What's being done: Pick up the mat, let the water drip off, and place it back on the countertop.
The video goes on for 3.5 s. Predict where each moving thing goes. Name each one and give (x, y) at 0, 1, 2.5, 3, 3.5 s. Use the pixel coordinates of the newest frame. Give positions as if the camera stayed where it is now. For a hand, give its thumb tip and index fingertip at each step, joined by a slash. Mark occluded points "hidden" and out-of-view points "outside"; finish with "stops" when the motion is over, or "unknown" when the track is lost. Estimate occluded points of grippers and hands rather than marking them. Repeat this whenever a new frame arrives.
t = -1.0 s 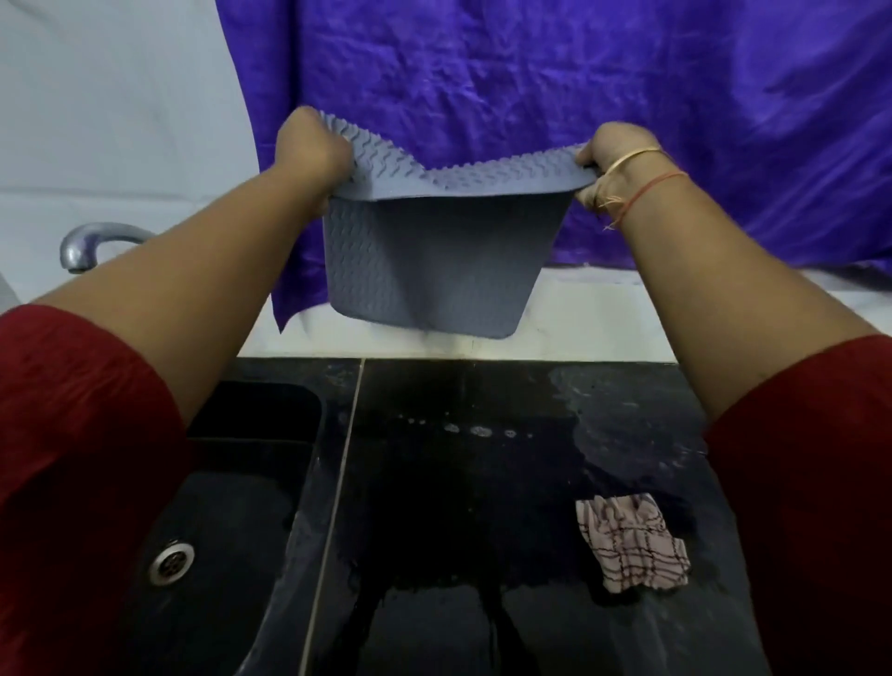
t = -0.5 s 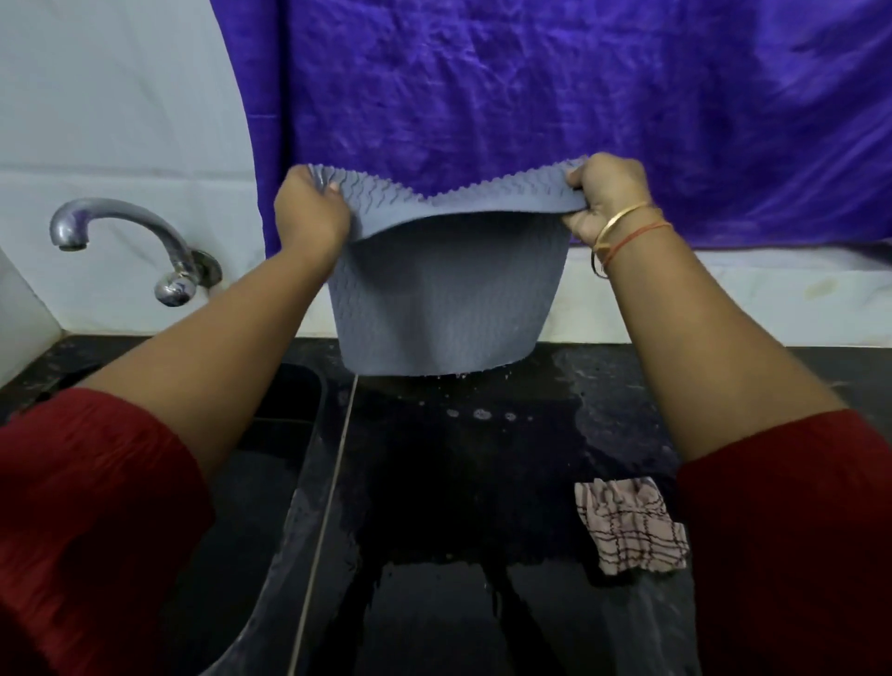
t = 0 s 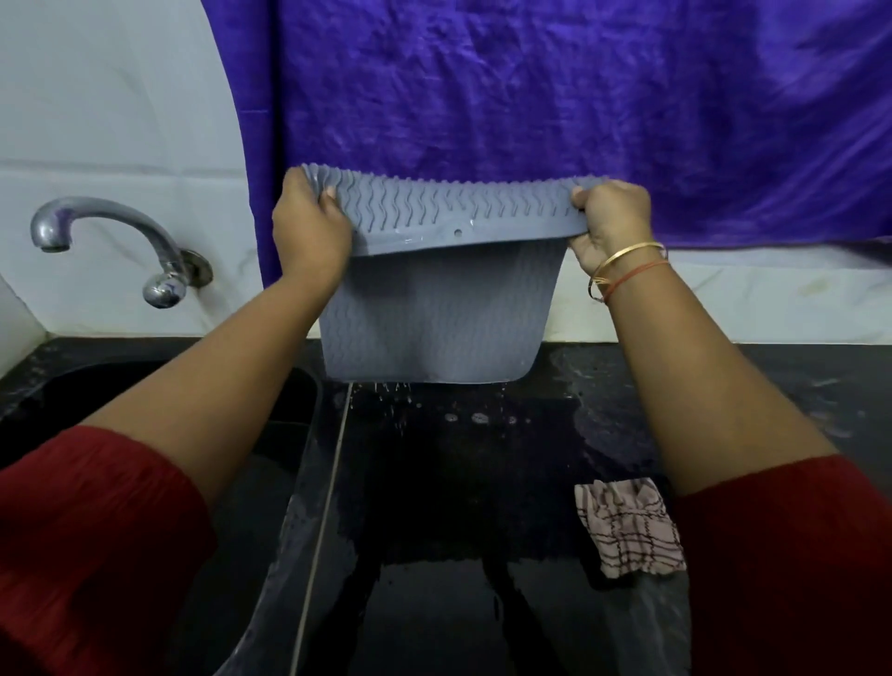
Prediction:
gray ribbed silicone mat: (446, 276) (453, 296) (447, 509) (451, 520) (448, 519)
left hand: (317, 183)/(308, 184) (334, 215)/(334, 210) (340, 602)/(318, 583) (343, 636)/(319, 603) (425, 589)/(394, 517)
right hand: (565, 207)/(573, 187) (561, 209)/(555, 187) (564, 613)/(585, 590) (576, 635)/(593, 606) (485, 583)/(500, 516)

